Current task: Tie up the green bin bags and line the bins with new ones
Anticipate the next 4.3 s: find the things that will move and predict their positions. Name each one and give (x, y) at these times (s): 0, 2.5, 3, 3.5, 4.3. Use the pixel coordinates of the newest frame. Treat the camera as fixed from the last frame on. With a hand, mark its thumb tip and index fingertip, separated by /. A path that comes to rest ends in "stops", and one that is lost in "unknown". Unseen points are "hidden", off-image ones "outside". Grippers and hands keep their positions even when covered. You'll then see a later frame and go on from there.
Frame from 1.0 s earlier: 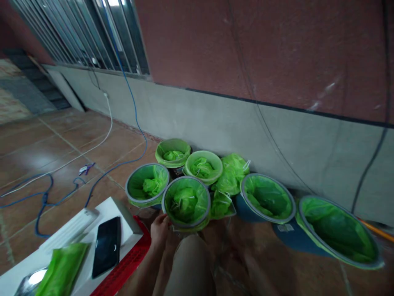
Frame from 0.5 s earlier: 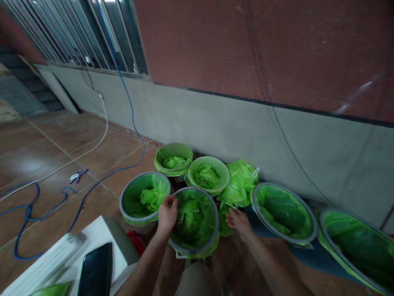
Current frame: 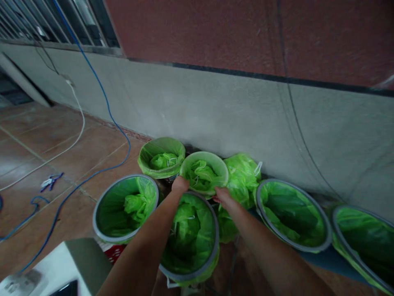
light grey plastic bin: (204, 178) outside stops
green drawstring bin liner: (204, 174) outside outside outside outside
tied green bin bag: (202, 175) (229, 198) stops
left hand: (188, 182)/(186, 183) (296, 295)/outside unknown
right hand: (215, 187)/(214, 189) outside unknown

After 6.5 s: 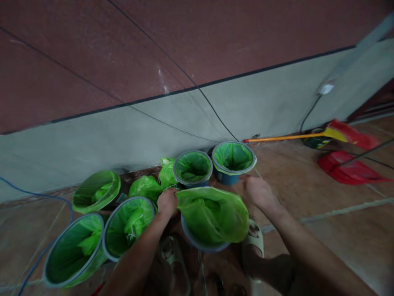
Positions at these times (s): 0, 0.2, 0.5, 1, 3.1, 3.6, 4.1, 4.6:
left hand: (175, 198)/(179, 198) (173, 197)/(176, 194) (205, 208)/(213, 194) (196, 210)/(202, 212) (185, 193)/(187, 196) (186, 189)/(185, 193) (190, 203)/(192, 200) (186, 196)/(190, 191)
right hand: (245, 186)/(239, 181) (238, 192)/(238, 188) (229, 201)/(229, 196) (227, 190)/(224, 190) (225, 205)/(224, 207) (223, 205)/(225, 206) unknown

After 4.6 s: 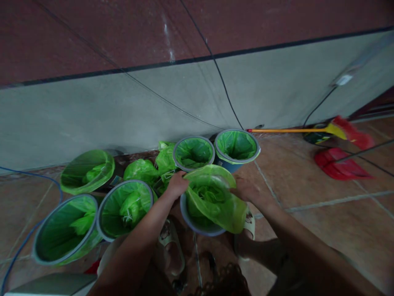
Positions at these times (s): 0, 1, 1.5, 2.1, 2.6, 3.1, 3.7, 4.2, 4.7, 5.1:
green drawstring bin liner: (214, 198) (212, 203) (213, 201) (213, 202) (218, 205) (221, 207) (222, 207) (214, 202) (211, 202) (206, 198)
left hand: (187, 182)/(191, 177) (190, 183)/(194, 182) (190, 184)/(195, 181) (190, 185)/(194, 180) (199, 185)/(203, 181) (205, 193)/(211, 182) (210, 192)/(209, 183) (185, 179)/(190, 173) (178, 176)/(184, 172) (181, 169)/(186, 165)

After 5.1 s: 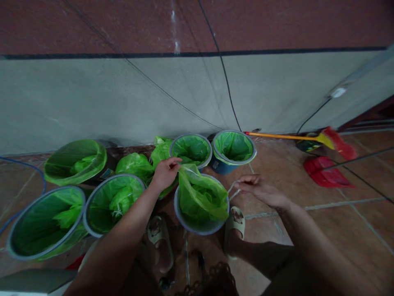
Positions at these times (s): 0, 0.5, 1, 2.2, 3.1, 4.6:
left hand: (178, 166)/(183, 162) (184, 162)/(185, 158) (183, 164)/(184, 160) (173, 166)/(176, 169) (205, 161)/(207, 156) (209, 173)/(205, 185)
right hand: (235, 187)/(236, 191) (235, 166)/(233, 172) (239, 156)/(239, 164) (225, 164)/(226, 171) (193, 176)/(197, 179) (209, 176)/(213, 178)

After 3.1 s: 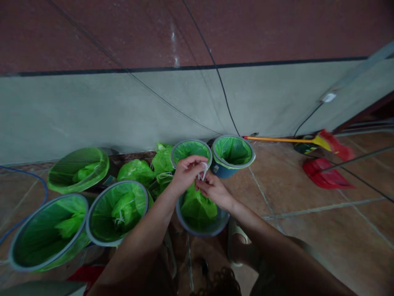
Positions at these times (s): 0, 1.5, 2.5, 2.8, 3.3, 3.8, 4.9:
left hand: (206, 165)/(207, 161) (210, 177)/(206, 189) (206, 182)/(211, 186) (209, 180)/(214, 180) (211, 180)/(213, 182) (207, 179)/(207, 182) (197, 175)/(197, 178)
right hand: (195, 180)/(198, 184) (210, 180)/(214, 182) (209, 187)/(206, 185) (209, 186)/(204, 183) (217, 174)/(214, 173) (216, 179)/(208, 174) (220, 185)/(217, 184)

